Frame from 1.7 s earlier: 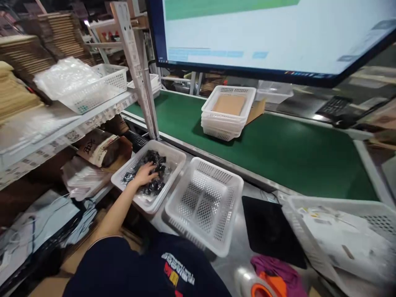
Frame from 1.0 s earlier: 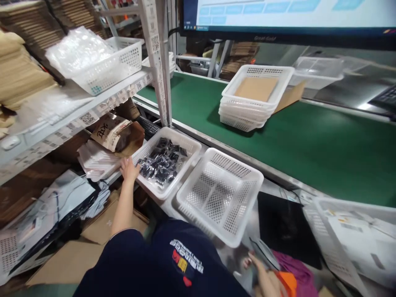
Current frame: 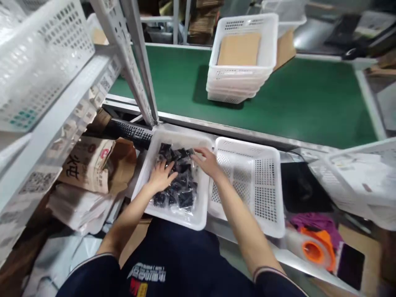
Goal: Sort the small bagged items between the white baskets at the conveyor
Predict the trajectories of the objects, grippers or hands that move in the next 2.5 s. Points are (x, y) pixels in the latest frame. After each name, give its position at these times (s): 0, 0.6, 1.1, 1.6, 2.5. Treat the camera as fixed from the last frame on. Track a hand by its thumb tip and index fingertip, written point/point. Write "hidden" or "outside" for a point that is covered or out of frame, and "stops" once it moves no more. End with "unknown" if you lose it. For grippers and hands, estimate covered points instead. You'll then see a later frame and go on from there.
white basket of bagged black items: (174, 177) (178, 177) (177, 173) (176, 166) (176, 166)
small clear bag with label: hidden hidden (186, 153) (177, 152) (184, 155)
left hand: (175, 171)/(173, 161) (177, 158)/(176, 160) (177, 153)/(175, 146) (176, 171)/(177, 173) (175, 174)/(178, 172)
right hand: (193, 154)/(195, 151) (186, 150)/(185, 148) (179, 162)/(179, 164) (183, 150)/(184, 150) (185, 163)/(182, 164)

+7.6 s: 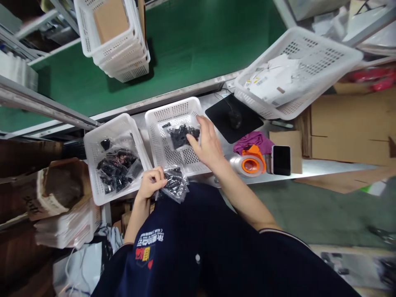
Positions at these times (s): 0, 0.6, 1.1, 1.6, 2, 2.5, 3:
bunch of bagged black items: (174, 184) (177, 184) (172, 179) (174, 178) (174, 174) (167, 175) (184, 140)
left hand: (170, 182)/(158, 188) (171, 193)/(174, 179) (170, 179)/(165, 165) (169, 180)/(164, 162) (164, 176)/(158, 163) (167, 178)/(161, 163) (139, 162)/(126, 146)
right hand: (186, 136)/(191, 122) (183, 166)/(186, 171) (173, 175)/(172, 170) unknown

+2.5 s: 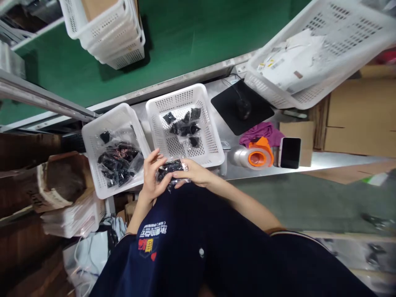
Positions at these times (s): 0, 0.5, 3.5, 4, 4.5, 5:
bunch of bagged black items: (172, 172) (188, 133) hidden hidden hidden hidden
bunch of bagged black items: (123, 153) (124, 154) hidden (169, 190) (181, 172) (182, 136)
left hand: (171, 175)/(166, 159) (140, 156)/(126, 139) unknown
right hand: (171, 177)/(164, 168) (195, 137)/(214, 115) (204, 180)/(207, 151) (206, 174)/(201, 165) (192, 175)/(187, 163) (196, 161)/(198, 138)

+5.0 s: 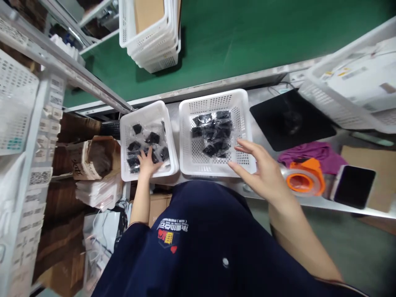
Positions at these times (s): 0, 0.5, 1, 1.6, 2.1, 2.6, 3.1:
bunch of bagged black items: (146, 156) (136, 159) (189, 159) (195, 164) (215, 140) hidden hidden
bunch of bagged black items: hidden hidden hidden (152, 148) (152, 146) (143, 156) (178, 153)
left hand: (163, 163)/(150, 147) (131, 157)/(124, 151) (185, 157)/(183, 151) (189, 159)/(192, 151) (164, 157)/(158, 138) (144, 154)/(137, 150) unknown
right hand: (228, 163)/(234, 141) (229, 165)/(229, 149) (192, 167)/(198, 164) (196, 164)/(195, 156) (227, 156)/(236, 141) (220, 156)/(225, 146) (186, 165)/(188, 149)

